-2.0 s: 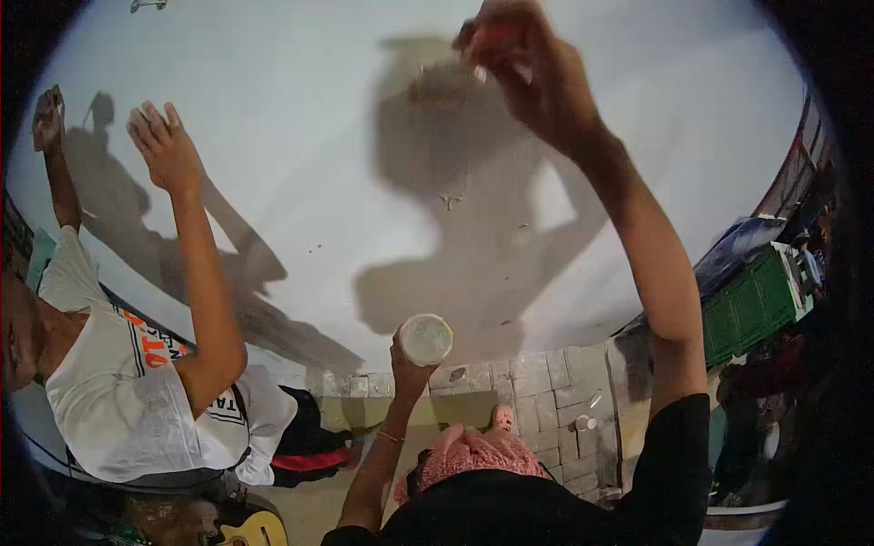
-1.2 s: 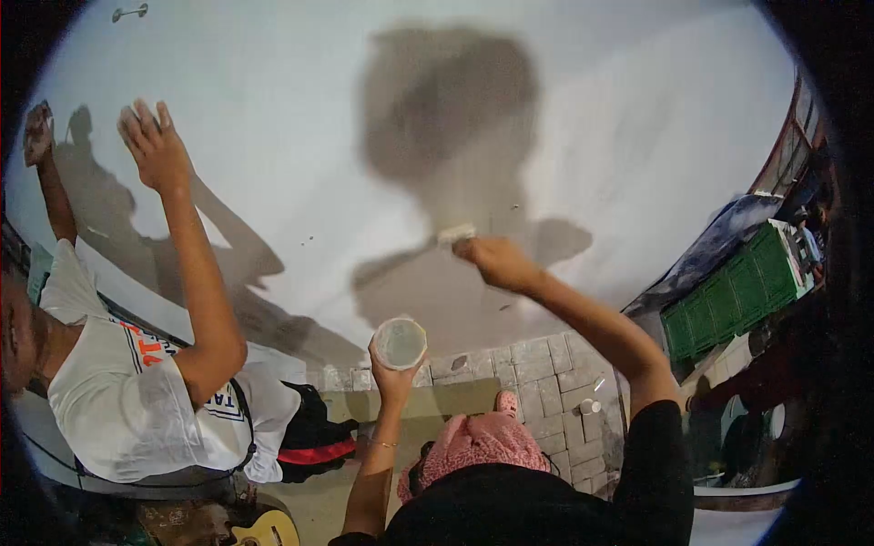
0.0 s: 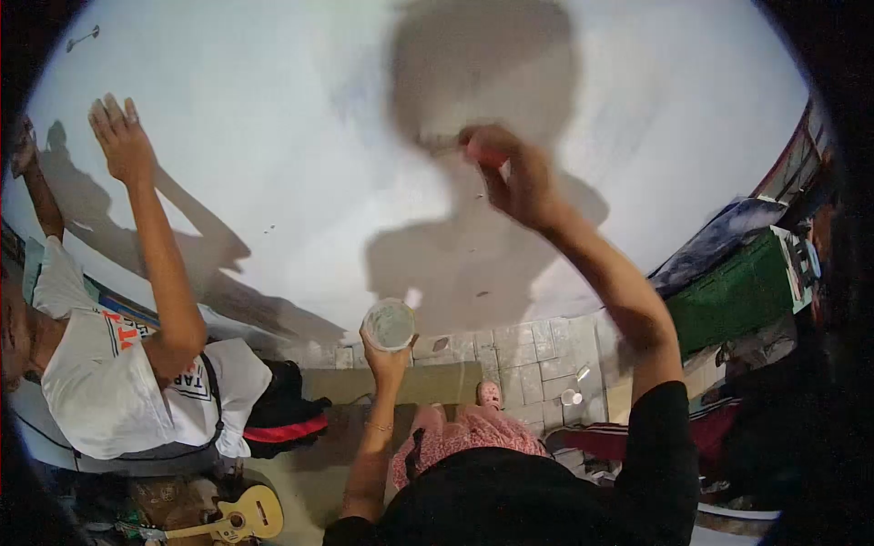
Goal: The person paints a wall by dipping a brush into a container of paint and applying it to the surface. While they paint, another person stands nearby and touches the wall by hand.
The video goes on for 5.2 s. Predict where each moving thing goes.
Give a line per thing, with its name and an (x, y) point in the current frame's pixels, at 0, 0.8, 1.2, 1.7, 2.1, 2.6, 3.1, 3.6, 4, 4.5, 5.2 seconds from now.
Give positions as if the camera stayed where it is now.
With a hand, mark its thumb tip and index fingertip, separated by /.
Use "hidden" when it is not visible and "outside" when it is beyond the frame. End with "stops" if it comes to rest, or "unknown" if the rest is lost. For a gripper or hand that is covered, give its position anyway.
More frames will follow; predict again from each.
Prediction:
white plastic paint cup: (389, 325) (415, 288) (449, 282) (464, 280) (468, 279) (485, 272) (498, 259) (491, 297) (480, 312) (404, 312) (368, 301)
paintbrush with red-tipped handle: (457, 145) (496, 278) (612, 86) (537, 243) (539, 250) (559, 227) (588, 193) (539, 301) (517, 316) (417, 269) (463, 123)
left hand: (416, 335)/(375, 314) (441, 296)/(398, 279) (477, 291)/(434, 271) (489, 290)/(449, 269) (494, 289)/(454, 268) (510, 285)/(469, 260) (517, 270)/(476, 243) (500, 300)/(473, 280) (491, 321)/(461, 299) (428, 325)/(388, 300) (234, 154)/(206, 110)
right hand: (476, 153)/(475, 145) (501, 306)/(497, 300) (620, 103)/(627, 85) (542, 290)/(544, 284) (545, 258)/(541, 251) (736, 37)/(750, 36) (593, 241)/(599, 240) (543, 308)/(555, 296) (520, 324)/(529, 307) (430, 279)/(425, 265) (460, 208)/(452, 193)

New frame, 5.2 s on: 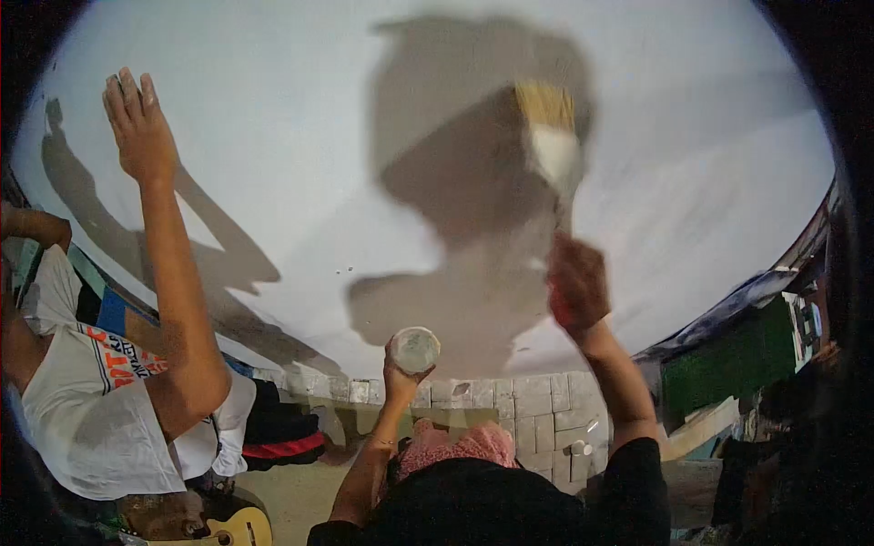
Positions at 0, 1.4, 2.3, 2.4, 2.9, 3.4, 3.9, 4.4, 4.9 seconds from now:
white plastic paint cup: (414, 351) (459, 393) (467, 377) (465, 376) (467, 363) (462, 360) (473, 350) (483, 354) (493, 358)
paintbrush with red-tipped handle: (560, 184) (528, 331) (643, 214) (606, 226) (525, 343) (652, 145) (683, 173) (629, 259) (592, 304)
left hand: (284, 167)/(259, 110) (480, 405)/(444, 381) (488, 390)/(452, 363) (489, 389)/(453, 362) (489, 376)/(454, 350) (484, 370)/(449, 346) (496, 366)/(453, 336) (504, 372)/(470, 341) (512, 377)/(481, 342)
right hand: (541, 272)/(543, 257) (530, 370)/(527, 357) (633, 256)/(647, 245) (597, 288)/(602, 280) (535, 358)/(530, 348) (705, 151)/(704, 134) (734, 150)/(726, 140) (789, 132)/(792, 120) (591, 351)/(595, 341)

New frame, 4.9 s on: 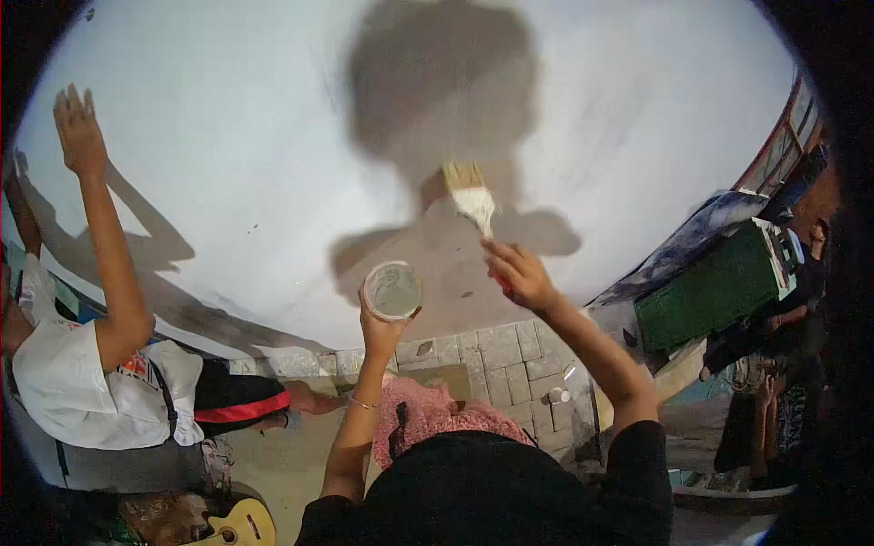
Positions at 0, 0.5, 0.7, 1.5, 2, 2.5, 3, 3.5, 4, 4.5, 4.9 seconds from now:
white plastic paint cup: (393, 291) (411, 311) (422, 323) (416, 341) (356, 366) (343, 360) (355, 346) (356, 344) (361, 328) (365, 323) (370, 316)
paintbrush with red-tipped handle: (479, 216) (509, 307) (471, 337) (486, 333) (393, 271) (490, 255) (387, 308) (374, 346) (374, 325) (376, 320) (384, 315)
left hand: (418, 309)/(377, 275) (426, 323)/(388, 291) (433, 333)/(403, 303) (429, 354)/(394, 326) (372, 378)/(337, 356) (361, 374)/(326, 348) (372, 358)/(339, 331) (380, 357)/(343, 328) (383, 338)/(347, 317) (375, 343)/(336, 330) (389, 323)/(349, 308)
right hand: (491, 269)/(488, 254) (552, 314)/(557, 304) (500, 346)/(510, 333) (514, 335)/(510, 325) (386, 291)/(389, 272) (497, 270)/(497, 260) (406, 311)/(407, 300) (389, 348)/(392, 336) (345, 301)/(352, 260) (310, 425)/(276, 390) (381, 380)/(346, 340)

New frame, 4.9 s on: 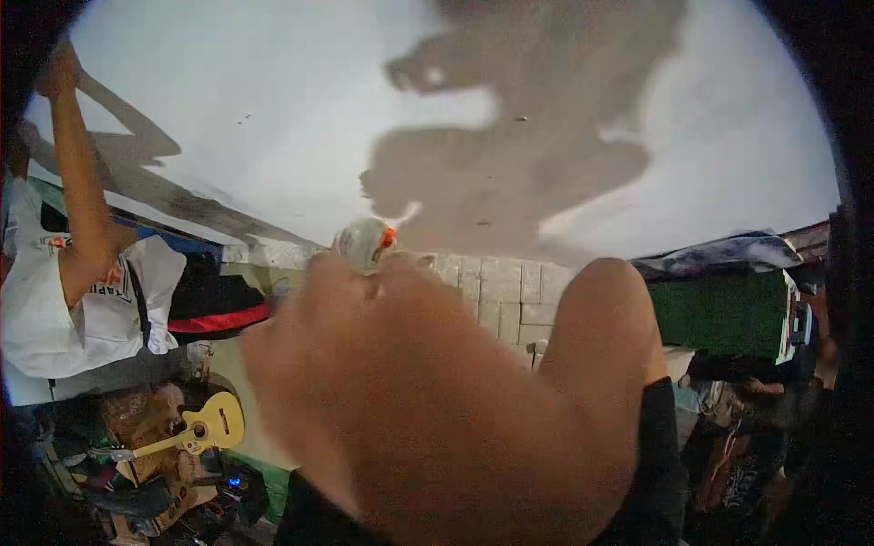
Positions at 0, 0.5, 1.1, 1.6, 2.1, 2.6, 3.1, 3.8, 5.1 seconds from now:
white plastic paint cup: (363, 244) (385, 224) (441, 193) (461, 194) (477, 189) (501, 184) (497, 194) (448, 227) (585, 223)
paintbrush with red-tipped handle: (380, 246) (405, 226) (486, 210) (546, 207) (590, 198) (536, 242) (717, 117) (631, 179) (674, 244)
left hand: (384, 256)/(340, 231) (409, 233)/(363, 206) (463, 213)/(419, 167) (479, 222)/(445, 165) (490, 221)/(457, 160) (513, 215)/(481, 154) (506, 226)/(481, 165) (465, 257)/(442, 204) (591, 245)/(577, 200)
right hand: (338, 405)/(295, 349) (457, 261)/(454, 128) (497, 243)/(505, 212) (595, 208)/(607, 202) (653, 194)/(662, 190) (557, 298)/(559, 277) (744, 155)/(748, 134) (610, 234)/(616, 223) (674, 262)/(681, 252)

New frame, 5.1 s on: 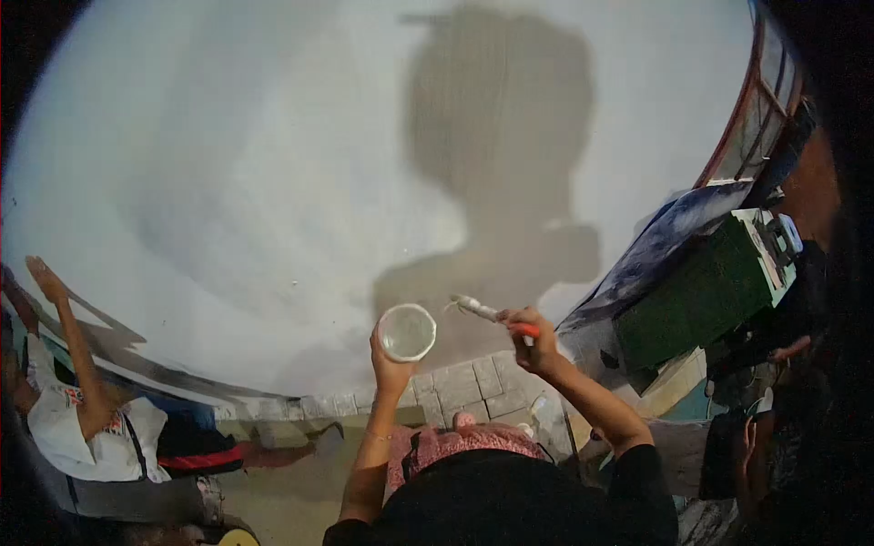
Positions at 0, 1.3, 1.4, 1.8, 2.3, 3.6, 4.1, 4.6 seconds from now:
white plastic paint cup: (406, 333) (435, 318) (436, 319) (431, 320) (411, 337) (380, 366) (310, 391) (302, 400)
paintbrush with red-tipped handle: (489, 314) (499, 231) (494, 188) (486, 251) (479, 292) (465, 328) (256, 43) (342, 271)
left hand: (424, 349)/(386, 318) (460, 336)/(417, 301) (456, 334)/(419, 303) (456, 338)/(414, 305) (439, 352)/(398, 325) (404, 380)/(365, 354) (332, 410)/(298, 380) (323, 417)/(291, 386)
right hand: (501, 331)/(500, 318) (520, 230)/(527, 210) (519, 183)/(520, 162) unknown

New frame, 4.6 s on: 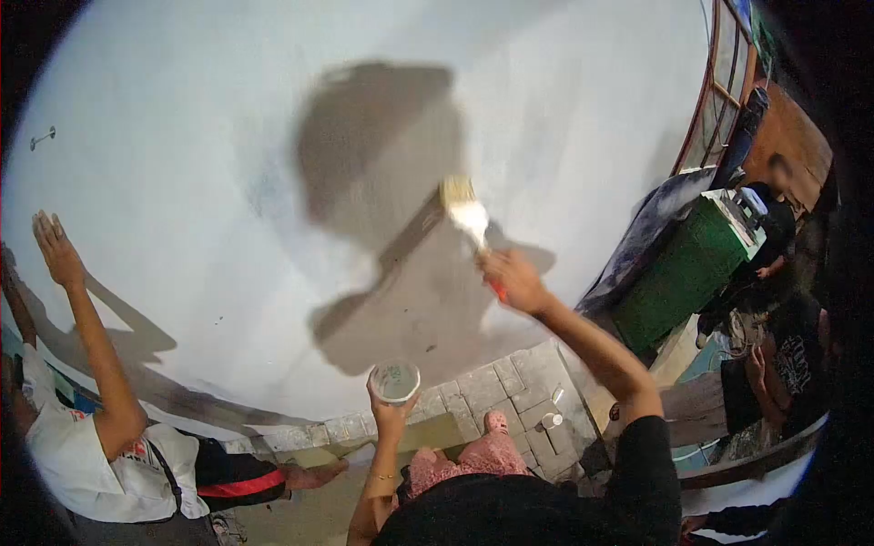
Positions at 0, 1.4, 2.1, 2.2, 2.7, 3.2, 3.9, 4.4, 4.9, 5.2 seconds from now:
white plastic paint cup: (395, 381) (426, 355) (541, 314) (539, 311) (531, 292) (523, 302) (511, 326) (507, 323) (514, 315) (503, 322)
paintbrush with red-tipped handle: (472, 228) (516, 269) (564, 302) (571, 297) (590, 209) (654, 70) (548, 299) (641, 105) (569, 220) (550, 289)
left hand: (419, 393)/(381, 370) (447, 372)/(411, 342) (547, 323)/(531, 296) (547, 322)/(527, 294) (543, 306)/(517, 277) (537, 315)/(511, 291) (528, 338)/(497, 315) (530, 335)/(492, 313) (534, 326)/(501, 304) (523, 334)/(490, 312)
right hand: (485, 276)/(477, 262) (521, 304)/(516, 295) (568, 306)/(575, 294) (576, 301)/(583, 288) (599, 212)/(599, 200) (664, 76)/(668, 70) (550, 311)/(545, 304) (652, 112)/(653, 103) (571, 265)/(573, 252) (555, 313)/(552, 306)

